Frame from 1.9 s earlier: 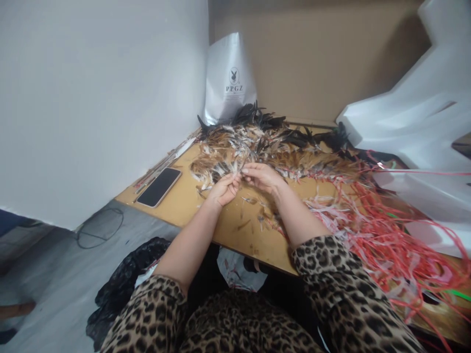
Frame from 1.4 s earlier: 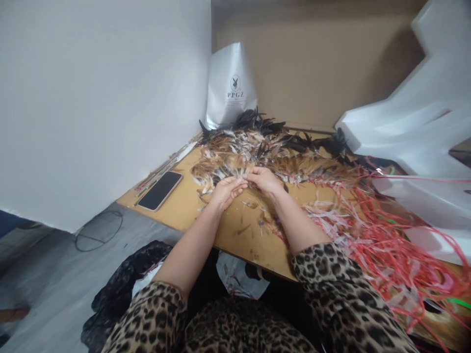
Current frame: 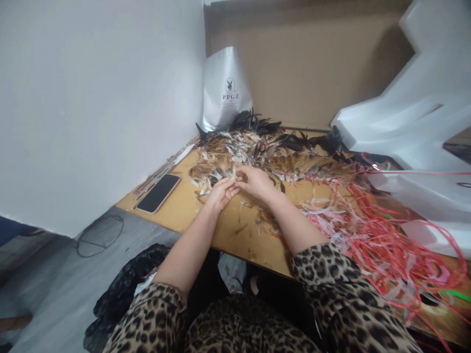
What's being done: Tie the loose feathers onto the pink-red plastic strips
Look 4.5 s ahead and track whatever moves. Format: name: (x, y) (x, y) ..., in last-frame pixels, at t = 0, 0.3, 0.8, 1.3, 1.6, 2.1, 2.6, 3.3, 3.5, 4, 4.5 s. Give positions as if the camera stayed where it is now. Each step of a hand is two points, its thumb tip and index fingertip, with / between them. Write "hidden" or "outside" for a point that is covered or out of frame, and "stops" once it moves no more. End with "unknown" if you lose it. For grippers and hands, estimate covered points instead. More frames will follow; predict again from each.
pale tan feather: hidden hidden (252, 176) (250, 169) (245, 172) (242, 174) (233, 172) hidden hidden hidden hidden
right hand: (239, 183)/(236, 173) (237, 181)/(237, 175) (254, 177)/(252, 178) (249, 174)/(251, 177) (244, 175)/(249, 177) (239, 177)/(242, 178) (246, 183)/(249, 184) (242, 176)/(245, 178) (240, 176)/(242, 178) stops

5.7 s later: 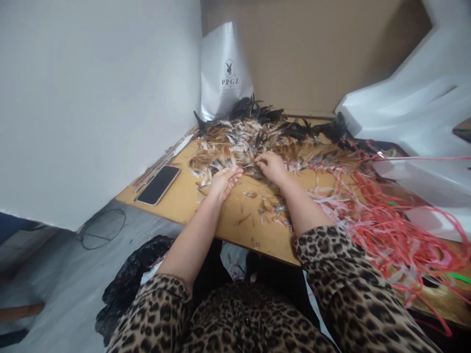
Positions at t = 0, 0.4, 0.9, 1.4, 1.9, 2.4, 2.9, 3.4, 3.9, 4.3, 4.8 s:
brown feather: (252, 161) (248, 164) (251, 166) (241, 161) (239, 161) hidden hidden hidden hidden hidden hidden
right hand: (259, 163)/(255, 162) (259, 162)/(254, 161) (258, 167)/(255, 165) (241, 163)/(243, 165) (240, 165)/(244, 167) (252, 162)/(251, 163) (262, 175)/(262, 174) (253, 166)/(254, 167) (244, 166)/(246, 166) stops

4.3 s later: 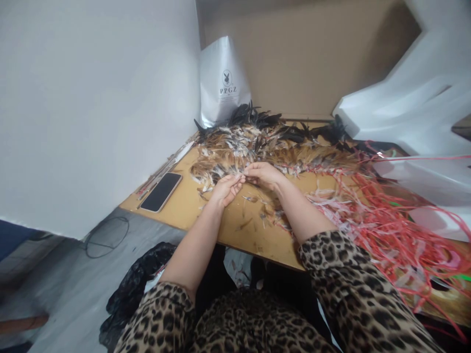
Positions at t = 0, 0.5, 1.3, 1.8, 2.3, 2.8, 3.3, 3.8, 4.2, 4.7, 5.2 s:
left hand: (240, 176)/(242, 176) (241, 177)/(242, 176) (243, 177)/(244, 177) (244, 177)/(245, 178) (244, 176)/(244, 178) (243, 177)/(244, 178) (243, 178)/(243, 179) (244, 179)/(244, 180) (244, 179)/(244, 179) (245, 178)/(245, 181) (249, 181)/(250, 183)

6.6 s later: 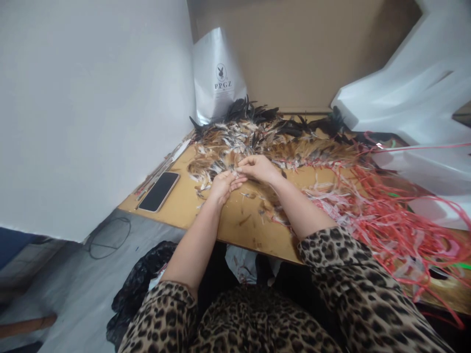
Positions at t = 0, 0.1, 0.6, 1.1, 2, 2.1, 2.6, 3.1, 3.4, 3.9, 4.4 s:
left hand: (239, 172)/(241, 173) (235, 170)/(237, 171) (234, 169)/(236, 166) (232, 169)/(234, 168) (233, 169)/(235, 170) (233, 169)/(234, 169) (235, 170)/(235, 173) (244, 175)/(245, 178) (244, 175)/(247, 175) (238, 173)/(241, 172) (229, 167)/(231, 166)
right hand: (238, 170)/(240, 169) (238, 170)/(239, 171) (234, 170)/(236, 174) (235, 173)/(233, 176) (234, 175)/(235, 178) (235, 174)/(237, 175) (237, 175)/(240, 174) (238, 169)/(244, 173) (238, 169)/(244, 171) (243, 161)/(243, 163) (255, 167)/(255, 169)

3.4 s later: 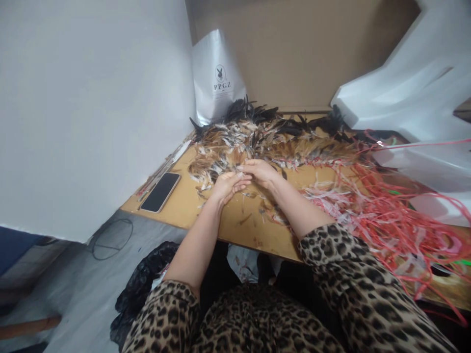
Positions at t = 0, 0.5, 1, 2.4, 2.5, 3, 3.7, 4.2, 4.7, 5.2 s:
brown feather: hidden hidden (251, 165) (251, 159) (249, 160) (244, 167) (240, 162) (237, 165) (236, 161) hidden
left hand: (244, 174)/(247, 175) (238, 173)/(241, 172) (229, 167)/(231, 166) (241, 174)/(242, 175) (245, 178)/(246, 178) (235, 171)/(237, 170) (237, 172)/(239, 171) (240, 173)/(241, 174) (242, 173)/(241, 176) (230, 168)/(231, 168)
right hand: (238, 169)/(244, 171) (243, 161)/(243, 163) (255, 167)/(255, 169) (254, 157)/(255, 159) (253, 155)/(254, 157) (246, 169)/(247, 171) (239, 166)/(244, 168) (238, 169)/(242, 171) (238, 168)/(243, 170) (255, 181)/(256, 180)

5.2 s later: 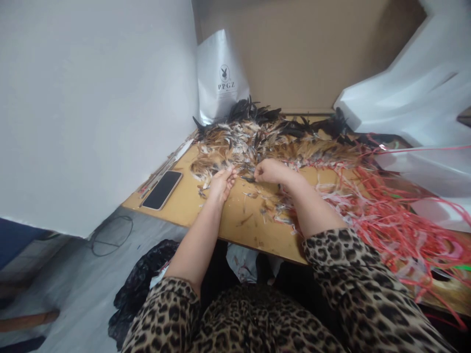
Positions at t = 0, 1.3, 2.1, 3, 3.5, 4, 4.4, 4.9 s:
dark brown feather: hidden (256, 165) (247, 167) (245, 163) (245, 164) hidden hidden hidden
left hand: (233, 168)/(234, 168) (241, 173)/(243, 172) (238, 172)/(239, 170) (243, 174)/(244, 174) (245, 175)/(246, 176) (237, 170)/(239, 170) stops
right hand: (258, 181)/(258, 180) (261, 169)/(262, 169) (250, 166)/(253, 166) (244, 167)/(250, 170) (244, 168)/(249, 171) (265, 175)/(265, 176) (263, 179)/(264, 177) (242, 169)/(242, 171)

